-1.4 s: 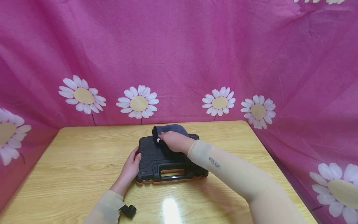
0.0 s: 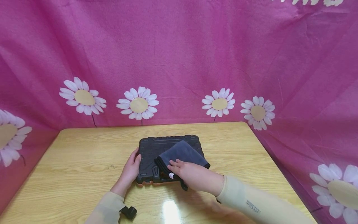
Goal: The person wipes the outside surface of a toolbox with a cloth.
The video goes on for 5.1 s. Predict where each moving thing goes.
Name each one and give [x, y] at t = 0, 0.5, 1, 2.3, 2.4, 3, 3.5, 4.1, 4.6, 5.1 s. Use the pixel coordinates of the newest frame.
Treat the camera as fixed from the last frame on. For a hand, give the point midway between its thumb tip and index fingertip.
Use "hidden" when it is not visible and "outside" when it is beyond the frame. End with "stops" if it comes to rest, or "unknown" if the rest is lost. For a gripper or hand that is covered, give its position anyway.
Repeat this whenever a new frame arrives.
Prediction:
folded dark gray cloth: [182, 160] [185, 164] [182, 155] [186, 134] [186, 134] [190, 140] [194, 148] [197, 157] [199, 163] [200, 167]
right hand: [179, 168] [182, 172] [180, 162] [185, 134] [185, 133] [187, 138] [190, 150] [195, 163] [195, 169] [197, 175]

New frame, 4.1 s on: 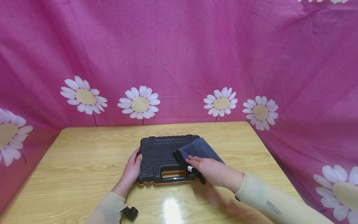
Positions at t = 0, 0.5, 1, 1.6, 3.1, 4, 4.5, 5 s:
folded dark gray cloth: [199, 157] [201, 163] [202, 168] [202, 171] [224, 137] [219, 146] [222, 153] hidden
right hand: [196, 163] [197, 170] [199, 176] [199, 183] [228, 127] [217, 142] [213, 155] unknown

